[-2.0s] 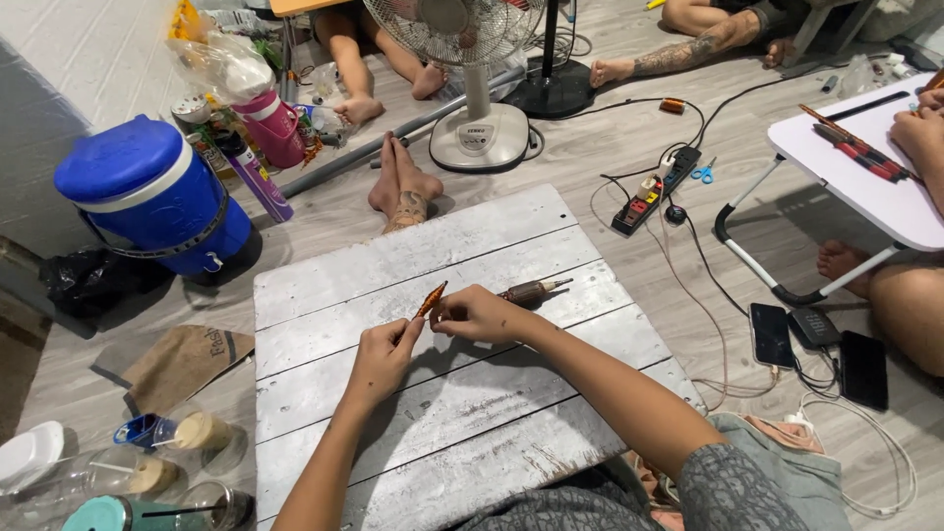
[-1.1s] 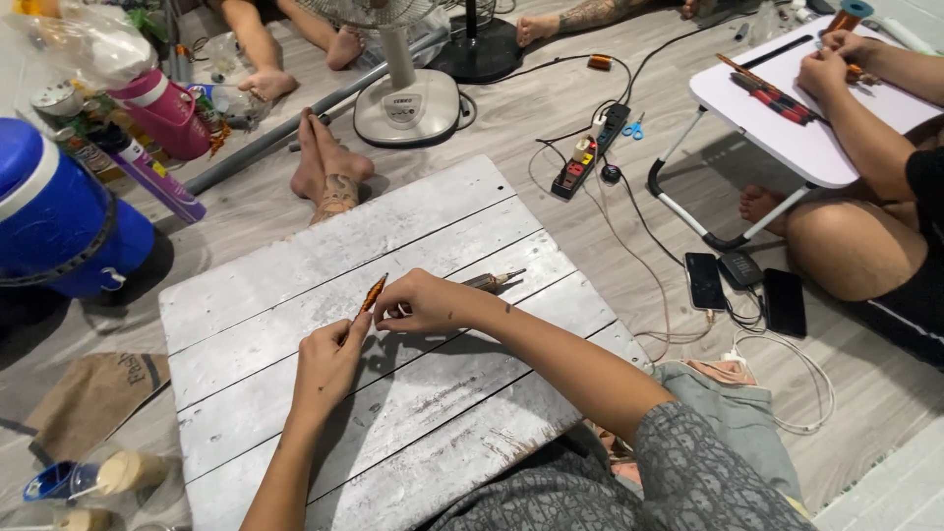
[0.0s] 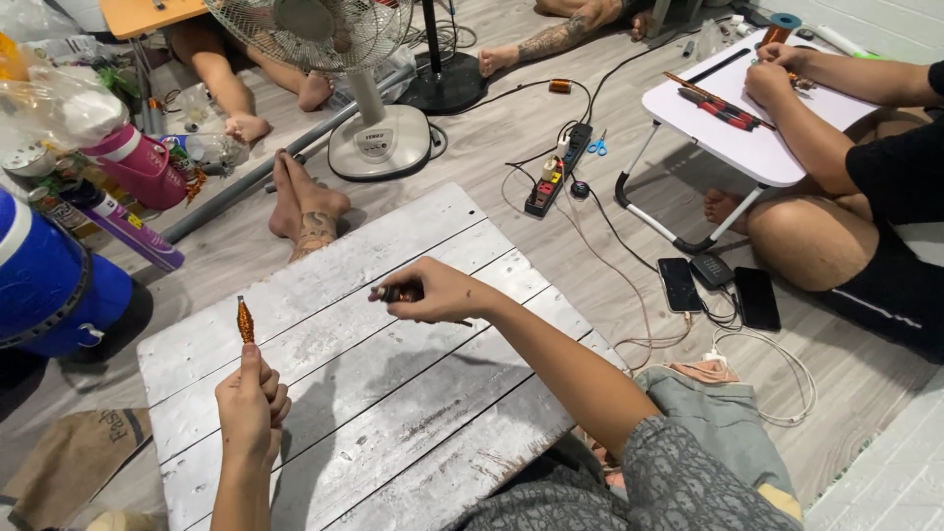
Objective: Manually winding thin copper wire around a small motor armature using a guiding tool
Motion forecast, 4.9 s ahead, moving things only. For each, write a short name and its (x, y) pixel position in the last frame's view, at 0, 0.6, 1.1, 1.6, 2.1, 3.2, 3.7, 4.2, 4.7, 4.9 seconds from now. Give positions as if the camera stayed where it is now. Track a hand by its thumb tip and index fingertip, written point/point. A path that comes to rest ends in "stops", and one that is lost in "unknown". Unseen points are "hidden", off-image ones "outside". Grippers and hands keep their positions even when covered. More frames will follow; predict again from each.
copper wire winding tool: (245, 322) (219, 321) (190, 281) (237, 240) (191, 210) (287, 248) (148, 286) (139, 236) (192, 301) (281, 317)
small motor armature: (409, 294) (401, 283) (411, 346) (423, 354) (397, 310) (385, 298) (425, 242) (438, 305) (414, 269) (420, 279)
left hand: (248, 344)/(257, 387) (221, 345)/(236, 381) (187, 305)/(198, 348) (233, 263)/(234, 326) (187, 239)/(203, 285) (281, 272)/(268, 341) (153, 311)/(169, 368) (145, 262)/(164, 330) (197, 331)/(216, 370) (274, 342)/(277, 368)
right hand: (396, 310)/(377, 307) (378, 299)/(361, 283) (378, 373)/(387, 354) (397, 365)/(394, 344) (389, 317)/(381, 304) (385, 294)/(383, 274) (412, 227)/(398, 235) (432, 326)/(449, 320) (401, 279)/(413, 264) (406, 288)/(418, 275)

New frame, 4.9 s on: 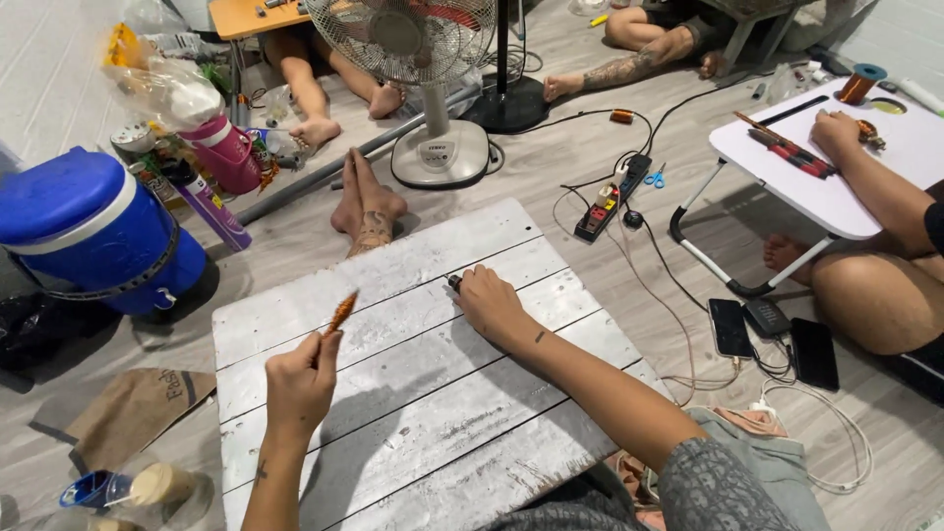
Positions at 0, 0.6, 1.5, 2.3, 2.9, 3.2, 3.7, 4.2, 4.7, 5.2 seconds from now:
copper wire winding tool: (342, 311) (349, 319) (351, 319) (357, 320) (379, 320) (402, 343) (388, 363) (417, 364) (381, 330) (399, 359)
left hand: (334, 334)/(331, 360) (340, 338)/(330, 369) (351, 335)/(333, 377) (350, 339)/(333, 370) (372, 337)/(365, 386) (390, 363)/(365, 402) (380, 372)/(378, 403) (396, 384)/(375, 412) (364, 359)/(360, 388) (389, 371)/(382, 404)
right hand: (456, 298)/(470, 286) (468, 326)/(457, 323) (557, 439)/(564, 453) outside (383, 357)/(380, 361) (398, 355)/(391, 359) (401, 364)/(403, 360) (402, 357)/(402, 354) (391, 374)/(388, 370) (407, 358)/(406, 355)

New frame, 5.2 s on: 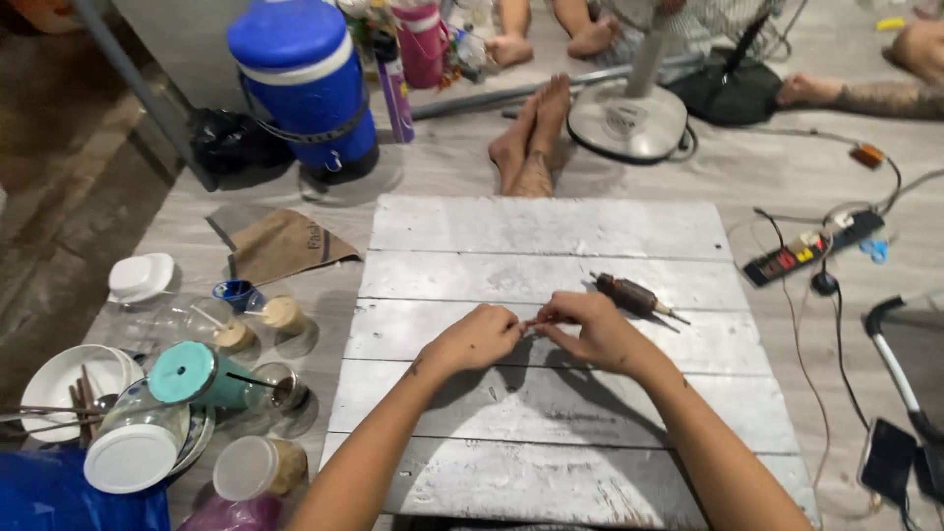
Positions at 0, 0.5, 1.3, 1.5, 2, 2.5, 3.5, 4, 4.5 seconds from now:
copper wire winding tool: (533, 322) (578, 367) (566, 361) (550, 356) (552, 298) (540, 337) (548, 326) (559, 282) (544, 266)
left hand: (518, 328)/(500, 354) (541, 362)/(528, 378) (532, 365)/(515, 384) (524, 361)/(508, 376) (530, 316)/(507, 345) (535, 341)/(521, 355) (542, 337)/(524, 351) (542, 299)/(519, 337) (536, 288)/(511, 322)
right hand: (543, 326)/(544, 323) (542, 325)/(544, 325) (548, 338)/(548, 337) (547, 342)/(549, 340) (549, 333)/(548, 330) (560, 337)/(560, 335) (562, 337)/(567, 339) (565, 328)/(560, 327) (612, 323)/(596, 293)

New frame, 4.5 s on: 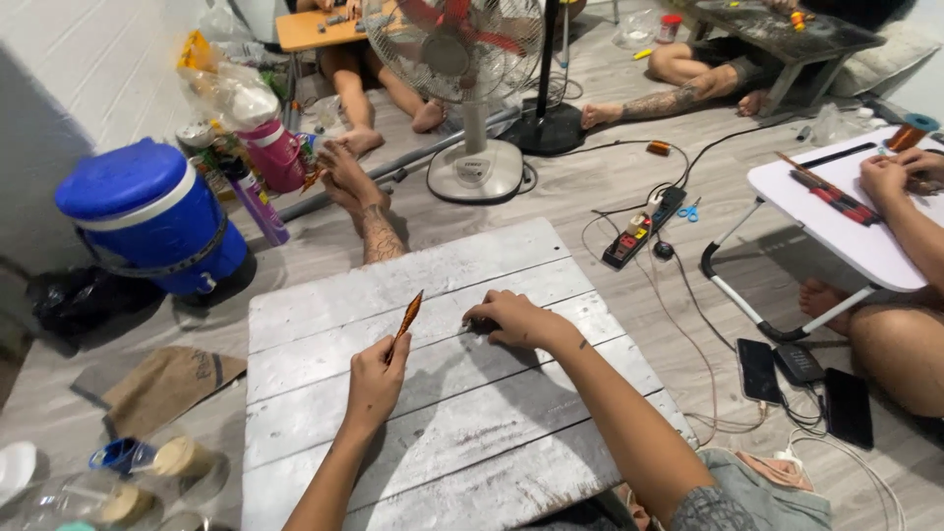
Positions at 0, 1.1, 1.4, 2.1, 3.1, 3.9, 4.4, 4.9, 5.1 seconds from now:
copper wire winding tool: (410, 313) (332, 294) (352, 302) (428, 346) (292, 301) (213, 320) (230, 317) (233, 317) (207, 314)
small motor armature: (485, 323) (477, 358) (480, 358) (495, 353) (493, 312) (482, 319) (474, 402) (497, 339) (490, 331)
left hand: (409, 334)/(398, 374) (338, 317)/(346, 360) (358, 323)/(360, 369) (421, 362)/(400, 394) (300, 326)/(309, 364) (234, 343)/(256, 397) (235, 336)/(254, 374) (234, 339)/(254, 381) (219, 341)/(234, 395)
right hand: (492, 341)/(472, 320) (472, 379)/(463, 358) (469, 368)/(467, 355) (473, 356)/(475, 312) (471, 299)/(477, 286) (461, 339)/(475, 306) (466, 405)/(431, 381) (498, 357)/(496, 331) (489, 347)/(490, 325)

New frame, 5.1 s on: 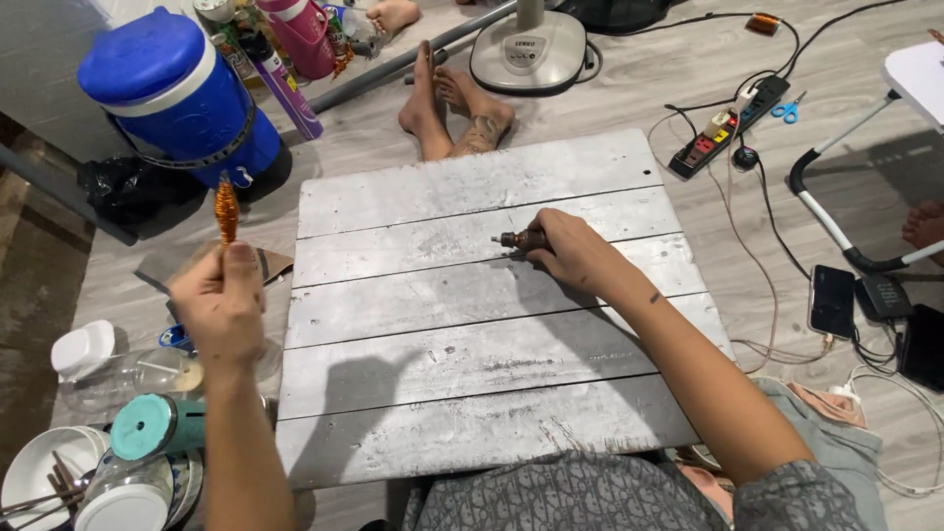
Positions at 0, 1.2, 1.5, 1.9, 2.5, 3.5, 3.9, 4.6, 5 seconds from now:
copper wire winding tool: (226, 208) (514, 300) (472, 279) (506, 291) (477, 250) (485, 271) (479, 309) (521, 340) (460, 293)
small motor armature: (535, 240) (551, 253) stops
left hand: (242, 238)/(264, 295) (473, 311)/(464, 339) (457, 293)/(453, 316) (467, 311)/(449, 334) (449, 274)/(436, 307) (458, 284)/(435, 319) (459, 307)/(428, 339) (486, 340)/(457, 364) (435, 308)/(432, 333)
right hand: (532, 257)/(535, 233) (493, 288)/(493, 294) (489, 294)/(495, 291) (484, 292)/(484, 287) (483, 295)/(492, 303) (490, 301)/(485, 305) (484, 313)/(485, 309) (491, 297)/(489, 296) (475, 315)/(471, 312)

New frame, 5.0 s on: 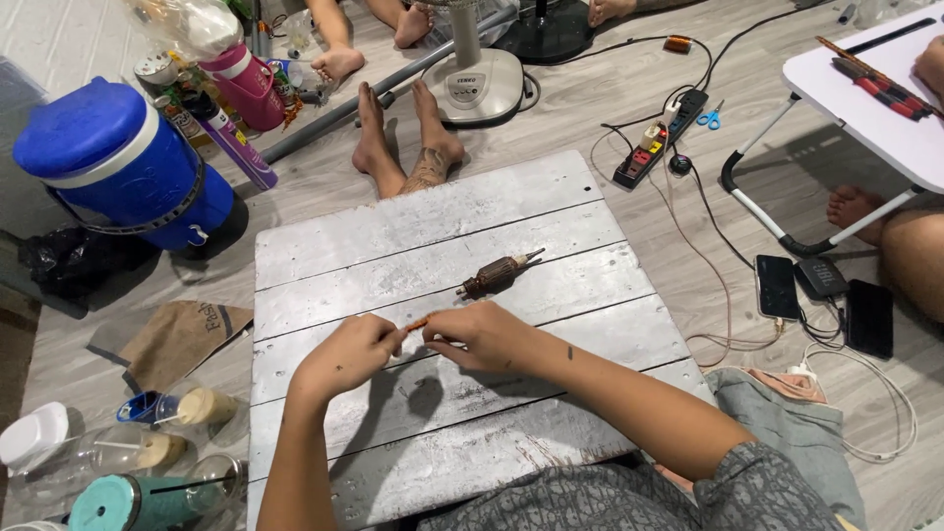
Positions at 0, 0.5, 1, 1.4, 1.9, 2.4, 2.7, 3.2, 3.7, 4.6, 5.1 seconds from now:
copper wire winding tool: (417, 323) (442, 298) (454, 330) (432, 284) (483, 359) (440, 281) (485, 348) (443, 301) (461, 295) (420, 305) (438, 269)
left hand: (394, 340)/(394, 366) (402, 324)/(406, 349) (424, 337)/(429, 365) (405, 310)/(399, 335) (443, 365)/(431, 390) (415, 307)/(407, 337) (446, 356)/(433, 383) (429, 317)/(415, 345) (439, 312)/(423, 342) (414, 319)/(399, 342) (422, 288)/(408, 326)
right hand: (432, 342)/(427, 340) (427, 337)/(425, 340) (445, 309)/(441, 308) (438, 330)/(438, 333) (447, 321)/(451, 323) (441, 326)/(441, 328) (450, 319)/(449, 323) (452, 331)/(449, 332) (447, 314)/(444, 313) (435, 320)/(432, 317) (441, 304)/(437, 298)

